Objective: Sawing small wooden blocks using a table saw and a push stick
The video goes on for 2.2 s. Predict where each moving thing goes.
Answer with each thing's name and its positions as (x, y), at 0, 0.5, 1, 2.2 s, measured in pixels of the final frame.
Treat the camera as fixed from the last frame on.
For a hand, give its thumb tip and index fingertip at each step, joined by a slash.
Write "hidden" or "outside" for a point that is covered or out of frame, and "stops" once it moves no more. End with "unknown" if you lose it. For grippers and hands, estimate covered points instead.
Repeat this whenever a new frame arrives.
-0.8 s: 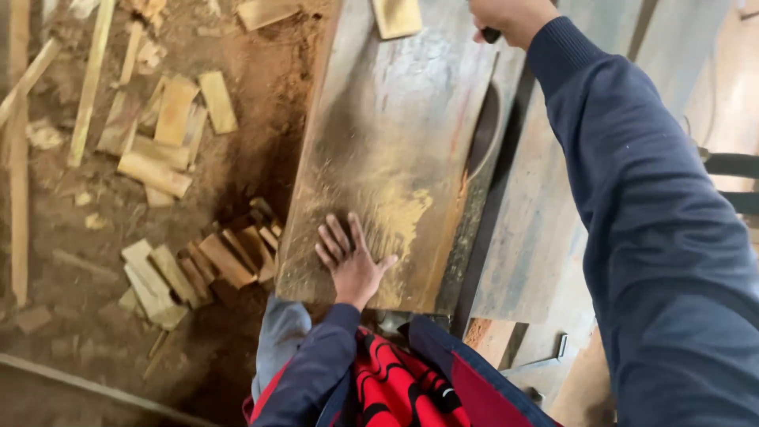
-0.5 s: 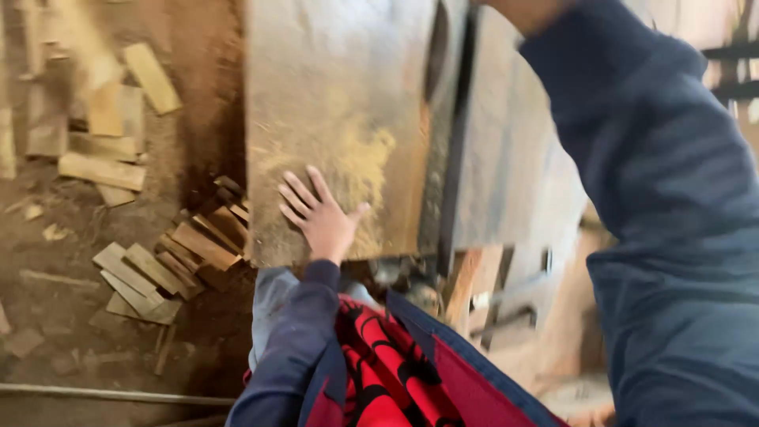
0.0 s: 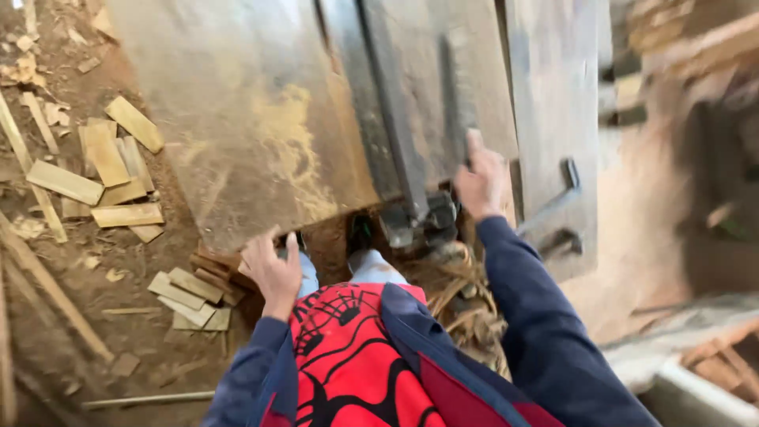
black lattice push stick: (459, 101) (442, 114) stops
left hand: (295, 241)/(276, 231) (322, 298)/(313, 298) (304, 320)/(291, 319) (366, 238)/(365, 243)
right hand: (472, 172)/(476, 133) (470, 220)/(464, 222) (497, 173)/(496, 173) (506, 123)/(510, 116)

